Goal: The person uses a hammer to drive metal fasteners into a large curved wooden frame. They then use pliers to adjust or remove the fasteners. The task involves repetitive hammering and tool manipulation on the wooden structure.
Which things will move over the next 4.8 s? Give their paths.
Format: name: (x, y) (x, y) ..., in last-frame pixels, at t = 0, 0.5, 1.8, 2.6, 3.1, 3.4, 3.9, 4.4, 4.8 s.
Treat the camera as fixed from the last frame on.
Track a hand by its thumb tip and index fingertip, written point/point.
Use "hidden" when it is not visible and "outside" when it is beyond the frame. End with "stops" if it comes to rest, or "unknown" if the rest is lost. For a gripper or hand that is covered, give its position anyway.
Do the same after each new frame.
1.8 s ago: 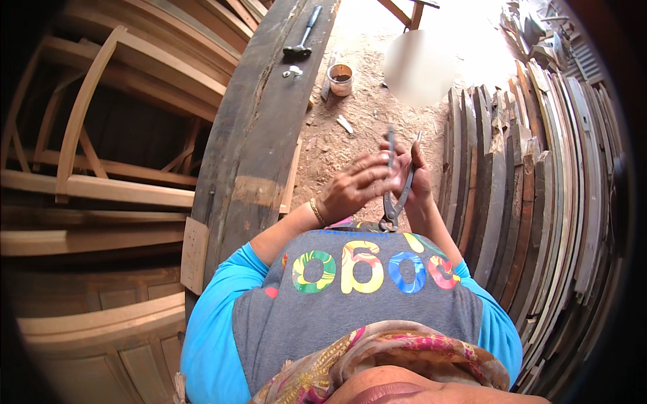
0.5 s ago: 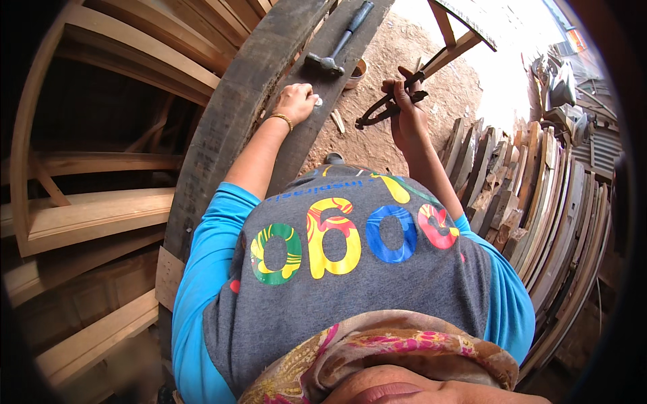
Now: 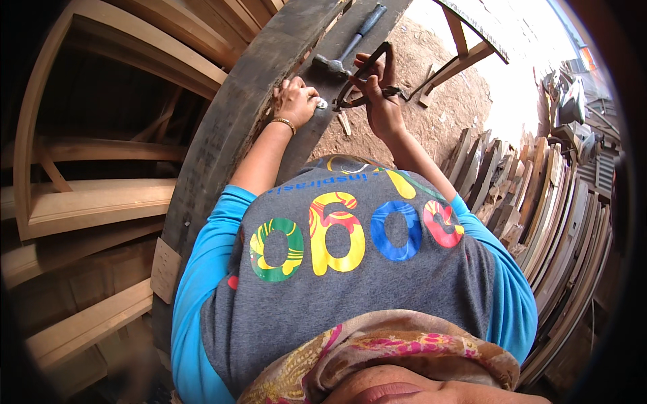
black metal pincers: (366, 83) (360, 79) (371, 91) (364, 85) (364, 79) (365, 77) (384, 92) (416, 107) (424, 149)
left hand: (318, 101)/(316, 97) (332, 96)/(328, 94) (334, 99)/(334, 91) (336, 101)/(338, 94) (346, 100)/(346, 95) (345, 101)/(345, 93) (342, 109)/(338, 106) (326, 86)/(332, 81) (331, 102)/(324, 91)
right hand: (372, 76)/(390, 46) (355, 72)/(379, 37) (374, 87)/(393, 58) (347, 89)/(378, 48) (346, 82)/(368, 43) (354, 70)/(362, 41) (403, 79)/(406, 60) (448, 102)/(443, 80) (453, 148)/(451, 127)

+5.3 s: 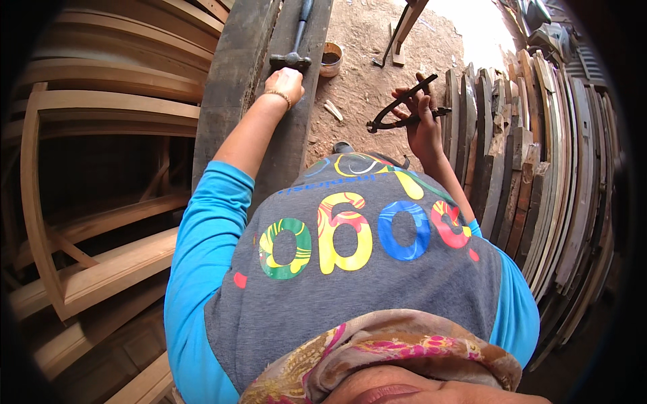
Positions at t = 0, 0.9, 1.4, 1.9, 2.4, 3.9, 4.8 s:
black metal pincers: (406, 109) (338, 56) (347, 51) (354, 52) (343, 57) (338, 63) (313, 65)
left hand: (298, 86)/(294, 83) (313, 116)/(309, 115) (351, 116)/(348, 115) (362, 116)/(357, 108) (355, 114)/(351, 110) (317, 72)/(308, 72) (306, 139)/(307, 130)
right hand: (427, 94)/(417, 78) (337, 30)/(341, 23) (341, 16)/(335, 18) (347, 21)/(341, 19) (322, 28)/(329, 35) (330, 46)/(330, 20) (310, 47)/(317, 20)

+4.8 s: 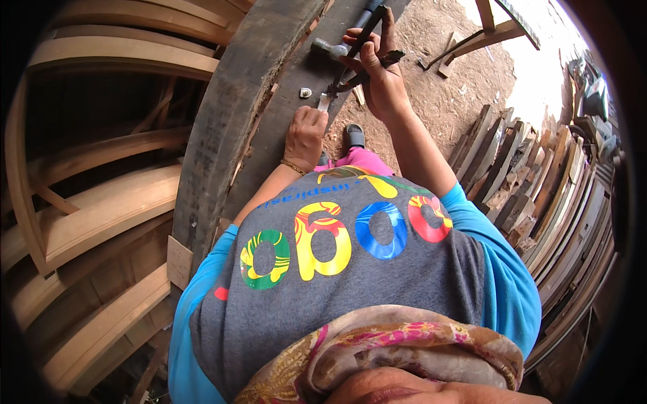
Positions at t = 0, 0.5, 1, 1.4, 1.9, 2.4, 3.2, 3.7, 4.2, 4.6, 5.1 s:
black metal pincers: (361, 61) (371, 51) (377, 38) (368, 48) (367, 50) (387, 93) (358, 147) (373, 154) (372, 153) (448, 207) (486, 218)
bent silver metal bracket: (323, 102) (323, 102) (323, 102) (323, 102) (323, 102) (327, 106) (330, 109) (279, 166) (283, 179) (352, 172) hidden
left hand: (322, 123)/(326, 114) (362, 108)/(359, 95) (365, 102)/(363, 92) (358, 112)/(359, 101) (357, 105)/(358, 92) (386, 63)/(390, 65) (367, 167)/(367, 162) (324, 112)/(338, 109) (302, 137)/(316, 138) (363, 139)/(374, 142) (390, 58)/(399, 62)
right hand: (366, 43)/(386, 14) (371, 18)/outside (375, 3)/outside (368, 2)/outside outside (396, 92)/(383, 88) (357, 193)/(358, 193) (422, 183)/(425, 154) (458, 158)/(437, 117) (501, 245)/(503, 203) (521, 234)/(518, 214)

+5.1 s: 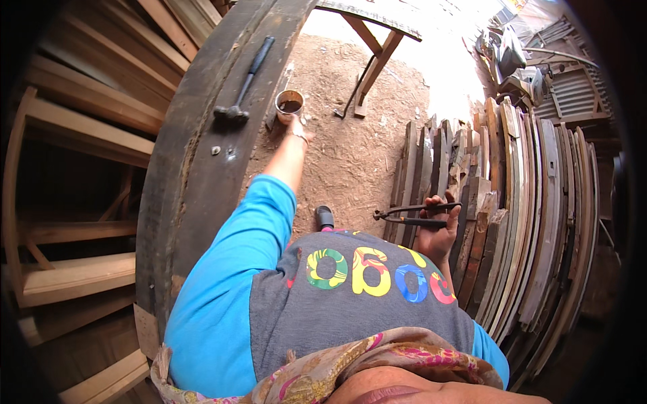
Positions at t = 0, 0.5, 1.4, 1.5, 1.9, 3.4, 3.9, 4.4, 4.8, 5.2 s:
black metal pincers: (414, 214) (417, 171) (302, 109) (301, 109) (321, 62) (240, 120) (247, 115) (264, 92) (278, 70) (260, 100)
hammer with blue-grey handle: (245, 87) (245, 87) (260, 75) (260, 74) (280, 39) (275, 33) stops
left hand: (295, 118)/(304, 118) (301, 196)/(298, 192) (173, 300)/(170, 292) (170, 298)/(168, 291) (178, 268)/(176, 260) (210, 326)/(183, 318) (206, 324)/(179, 324) (197, 330)/(179, 341) (199, 331)/(181, 342) unknown
right hand: (460, 208)/(448, 192) (444, 160)/(433, 151) (244, 110)/(252, 103) (246, 105)/(254, 98) (267, 63)/(272, 57) (230, 91)/(250, 59) (246, 64)/(246, 73) (264, 27)/(262, 43) (266, 21)/(265, 33) (272, 42)/(262, 58)

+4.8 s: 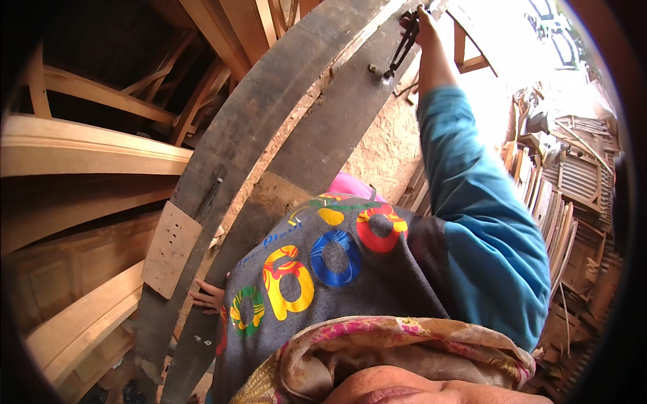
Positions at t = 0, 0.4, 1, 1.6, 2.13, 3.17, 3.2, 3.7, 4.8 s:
black metal pincers: (405, 45) (406, 60) (401, 50) (418, 70) (405, 65) (420, 56) (417, 55) (440, 68) (393, 56)
right hand: (419, 7)/(410, 14) (441, 30)/(427, 34) (431, 16)/(419, 17) (456, 56)/(461, 61) (448, 49)/(432, 48) (432, 47)/(437, 53) (430, 46)/(439, 54) (462, 66)/(458, 63) (420, 43)/(427, 26)

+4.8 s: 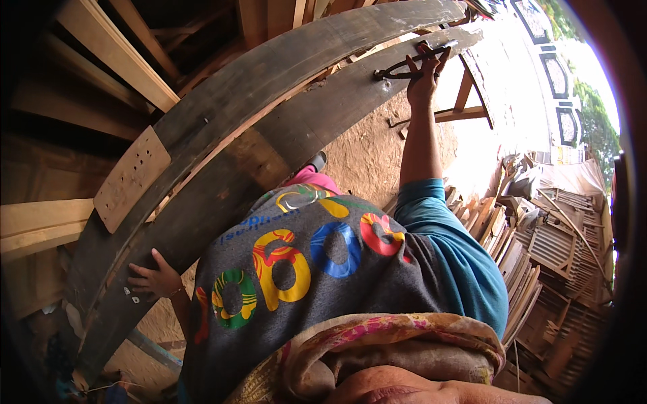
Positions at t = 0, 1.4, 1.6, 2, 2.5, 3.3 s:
black metal pincers: (409, 66) (404, 64) (390, 62) (392, 57) (394, 59) (399, 69)
left hand: (153, 250)/(129, 266) (148, 258)/(125, 267) (143, 259)/(122, 272) unknown
right hand: (438, 60)/(448, 50) (437, 43)/(428, 48) (418, 40)/(411, 43) (422, 28)/(410, 33) (424, 31)/(411, 37) (432, 49)/(417, 44)

